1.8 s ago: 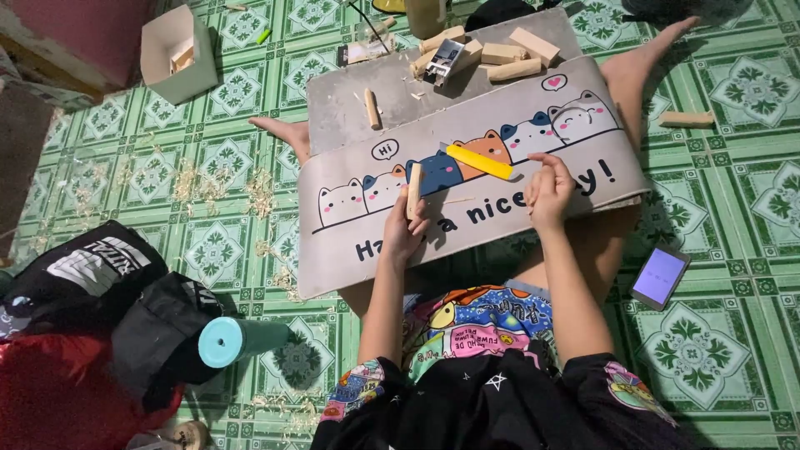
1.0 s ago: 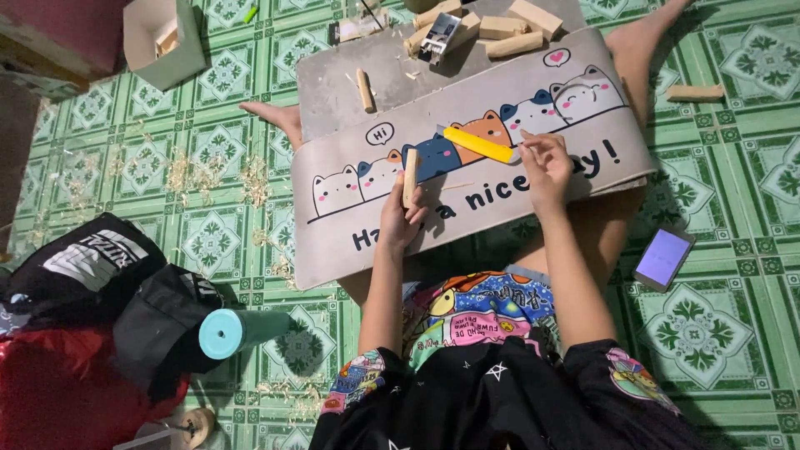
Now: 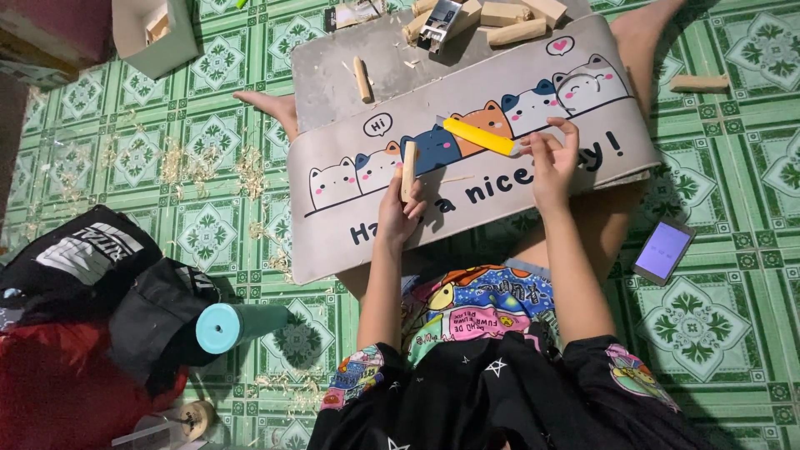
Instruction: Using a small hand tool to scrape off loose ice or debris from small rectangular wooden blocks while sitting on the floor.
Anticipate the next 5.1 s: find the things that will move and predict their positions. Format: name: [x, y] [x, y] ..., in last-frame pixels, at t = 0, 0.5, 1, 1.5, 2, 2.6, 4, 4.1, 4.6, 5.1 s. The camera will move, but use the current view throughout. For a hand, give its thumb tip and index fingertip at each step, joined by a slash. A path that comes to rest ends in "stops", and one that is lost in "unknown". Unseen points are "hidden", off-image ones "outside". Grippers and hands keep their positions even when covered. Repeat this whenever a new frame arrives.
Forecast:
right hand: [534, 134]/[553, 121] [532, 134]/[552, 121] [587, 127]/[568, 146] [573, 129]/[559, 138] [579, 128]/[563, 140] [573, 130]/[558, 148] [551, 131]/[553, 133] [550, 129]/[550, 130] stops

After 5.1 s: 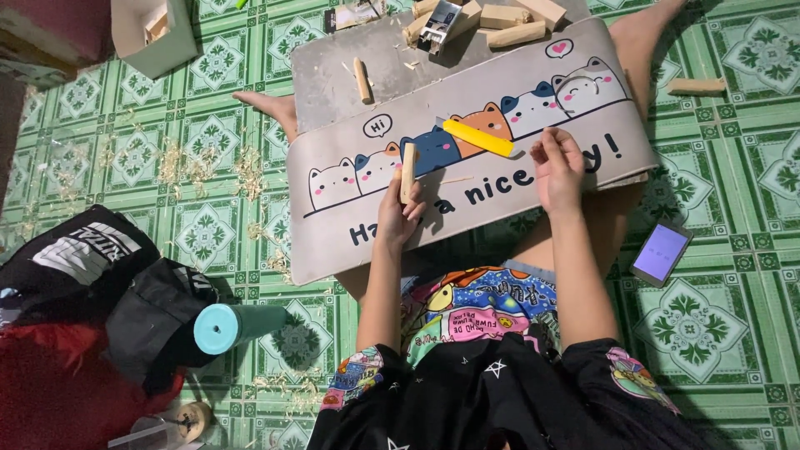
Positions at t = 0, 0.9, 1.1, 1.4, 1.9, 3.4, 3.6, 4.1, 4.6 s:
left hand: [398, 173]/[409, 161] [397, 172]/[409, 161] [397, 173]/[409, 162] [396, 170]/[412, 158] [414, 181]/[410, 155] stops
right hand: [546, 133]/[547, 129] [550, 133]/[546, 124] [556, 134]/[543, 136] [561, 134]/[550, 167] [549, 138]/[546, 175] [521, 135]/[518, 166] [524, 139]/[514, 153] [523, 142]/[519, 152] [528, 144]/[523, 153]

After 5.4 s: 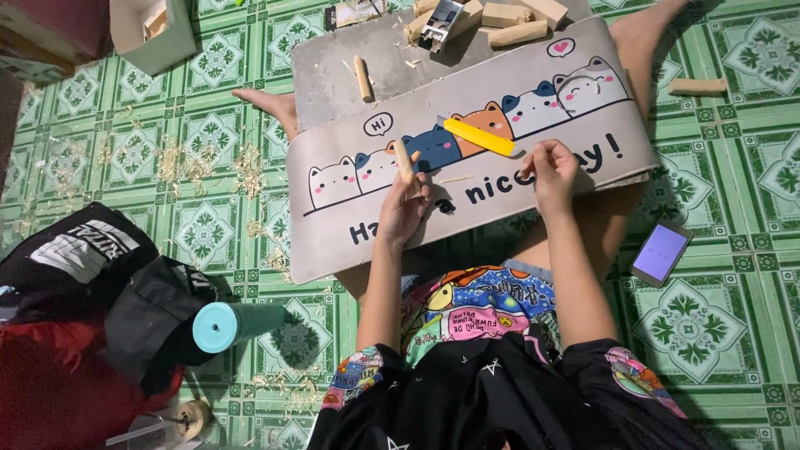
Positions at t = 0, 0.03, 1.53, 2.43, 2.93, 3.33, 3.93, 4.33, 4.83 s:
right hand: [536, 143]/[532, 152] [538, 142]/[533, 151] [519, 148]/[550, 136] [526, 148]/[555, 137] [523, 145]/[548, 135] stops

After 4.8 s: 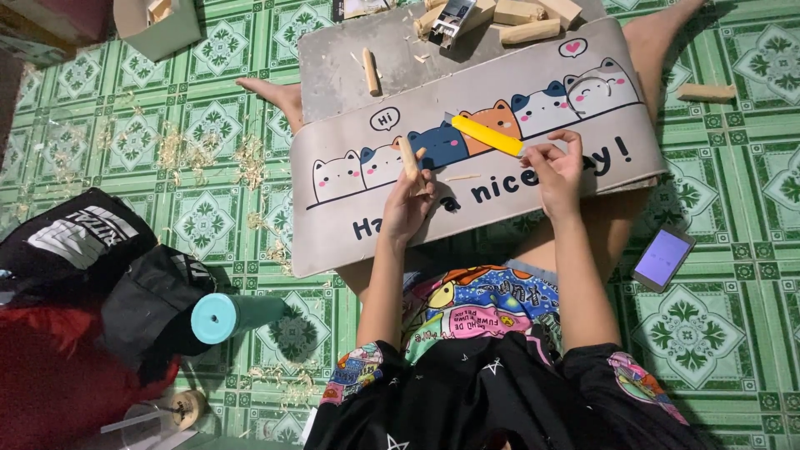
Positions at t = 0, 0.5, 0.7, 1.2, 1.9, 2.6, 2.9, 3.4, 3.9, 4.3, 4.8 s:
carved wooden stick: [410, 162] [408, 162] [428, 157] [434, 156] [433, 163] [431, 156] [430, 154] [430, 154] [445, 169] [433, 156] [436, 155]
yellow utility knife: [488, 135] [482, 133] [478, 129] [471, 144] [466, 167] [463, 167] [462, 164] [462, 162] [519, 109] [465, 160] [468, 157]
left hand: [414, 172]/[423, 151] [419, 173]/[417, 152] [425, 161]/[437, 146] [426, 152]/[438, 138] [421, 158]/[436, 139] [417, 150]/[433, 139] [416, 148]/[435, 135] [417, 146]/[440, 136] [436, 163]/[450, 151] [419, 152]/[436, 140] [424, 153]/[434, 138]
right hand: [528, 148]/[553, 138] [472, 144]/[493, 119] [479, 140]/[491, 124] [461, 155]/[468, 136] [451, 173]/[458, 162] [450, 170]/[456, 160] [448, 169]/[455, 158] [446, 165]/[459, 154] [504, 108]/[517, 106] [449, 165]/[463, 155] [449, 162]/[463, 150]

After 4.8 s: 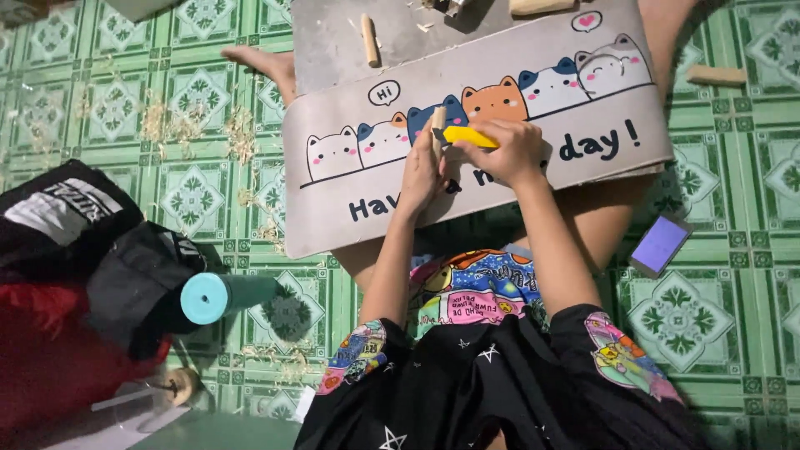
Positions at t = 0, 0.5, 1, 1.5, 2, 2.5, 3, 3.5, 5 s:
yellow utility knife: [472, 138] [480, 124] [471, 140] [471, 136] [477, 121] [473, 129] [470, 136] stops
right hand: [452, 142]/[467, 130] [460, 127]/[474, 122] [449, 143]/[464, 132] [450, 137]/[465, 127] [458, 121]/[472, 115] [457, 134]/[470, 122] [451, 140]/[462, 130] stops

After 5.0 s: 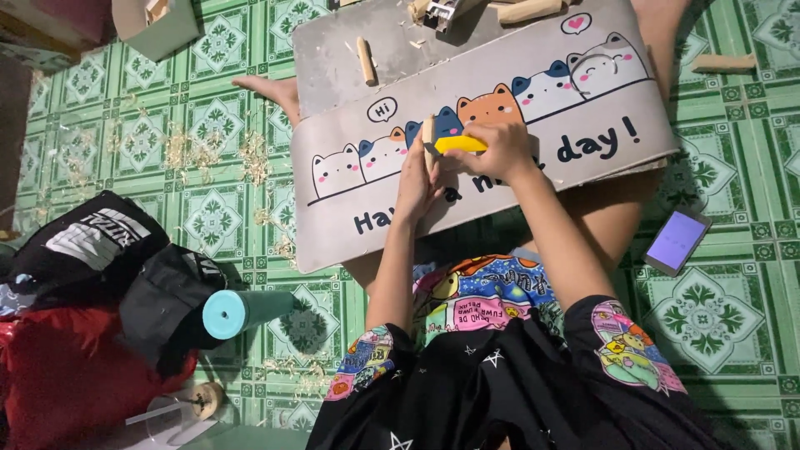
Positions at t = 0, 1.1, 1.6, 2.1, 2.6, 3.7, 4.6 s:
yellow utility knife: [462, 145] [457, 153] [459, 148] [463, 134] [462, 132] [453, 146] [477, 105]
left hand: [416, 139]/[429, 120] [410, 139]/[433, 126] [413, 147]/[437, 141] [414, 140]/[437, 135] [411, 148]/[437, 151] [406, 146]/[427, 167] [556, 200]/[557, 152]
right hand: [443, 148]/[466, 144] [439, 157]/[466, 152] [437, 152]/[468, 148] [441, 136]/[467, 138] [442, 138]/[463, 134] [434, 151]/[451, 140] [468, 112]/[479, 90]

